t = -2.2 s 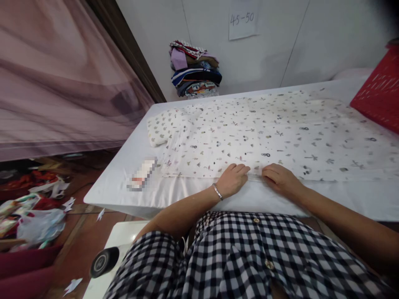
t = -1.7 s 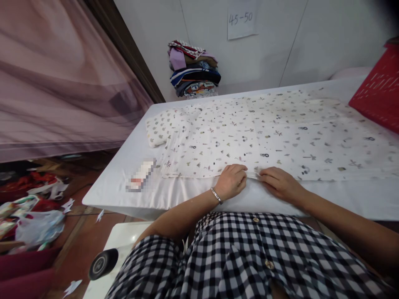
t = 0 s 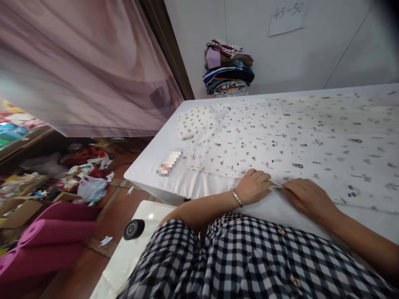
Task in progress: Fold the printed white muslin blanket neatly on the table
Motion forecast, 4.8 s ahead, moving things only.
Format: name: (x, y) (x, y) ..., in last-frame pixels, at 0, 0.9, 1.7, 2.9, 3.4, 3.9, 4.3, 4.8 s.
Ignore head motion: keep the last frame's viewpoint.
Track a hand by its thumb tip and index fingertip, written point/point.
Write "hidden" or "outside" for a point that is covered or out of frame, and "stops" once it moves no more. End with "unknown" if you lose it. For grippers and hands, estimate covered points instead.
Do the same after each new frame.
printed white muslin blanket: (293, 137) (293, 143) (278, 141) (256, 137) (256, 136) (256, 137) (260, 135) (278, 138)
left hand: (271, 188)/(267, 185) (237, 178)/(237, 181) (227, 175)/(228, 176) (213, 175)/(214, 175) (205, 172)/(206, 172) (200, 171)/(202, 171) (195, 169)/(198, 167) (185, 168)/(188, 169)
right hand: (285, 190)/(284, 189) (270, 186)/(261, 183) (250, 181)/(244, 177) (230, 178)/(225, 177) (227, 179)/(221, 176) (224, 179)/(219, 177) (222, 178)/(215, 177) (218, 180)/(213, 181)

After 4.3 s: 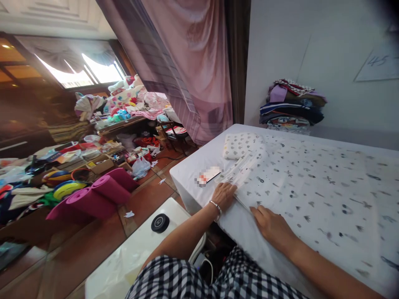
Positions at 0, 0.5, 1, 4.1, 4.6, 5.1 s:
printed white muslin blanket: (330, 189) (363, 206) outside outside outside outside
left hand: (231, 192)/(235, 191) (222, 186)/(224, 188) (238, 188)/(245, 188) (291, 231)/(300, 221) (315, 253)/(308, 251) (315, 252)/(318, 250)
right hand: (259, 217)/(251, 211) (254, 217)/(248, 215) (251, 216)/(247, 212) unknown

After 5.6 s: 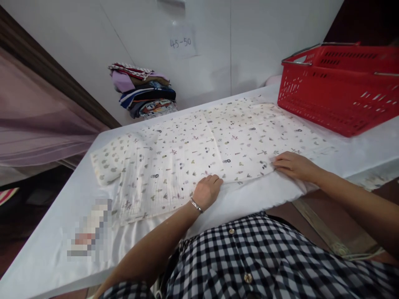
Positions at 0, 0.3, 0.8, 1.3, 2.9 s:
left hand: (218, 185)/(220, 185) (214, 183)/(219, 184) (219, 186)/(223, 189) (224, 189)/(225, 186) (229, 192)/(232, 193)

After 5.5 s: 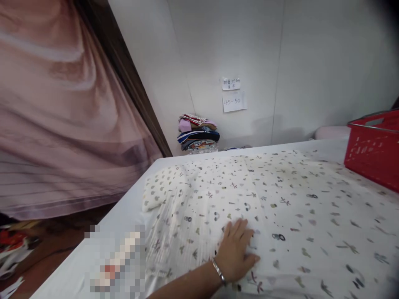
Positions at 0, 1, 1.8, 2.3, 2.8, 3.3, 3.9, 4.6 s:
printed white muslin blanket: (268, 212) (256, 205) (259, 204) (252, 201) (241, 203) (230, 205) (239, 203) (267, 205)
left hand: (256, 259)/(252, 231) (168, 212)/(163, 210) (162, 210)/(160, 221) (159, 214)/(160, 223) (147, 240)/(146, 254) (142, 251)/(144, 263) (140, 254)/(140, 257) (193, 222)/(193, 224)

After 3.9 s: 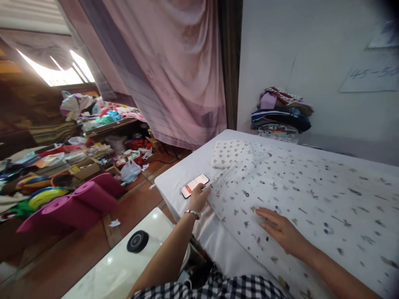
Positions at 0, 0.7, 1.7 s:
printed white muslin blanket: (324, 216) (398, 254) (379, 237)
left hand: (207, 190)/(207, 192) (257, 197)/(254, 198) (238, 209)/(239, 207)
right hand: (261, 222)/(254, 213) (260, 189)/(252, 193) (246, 194)/(240, 188)

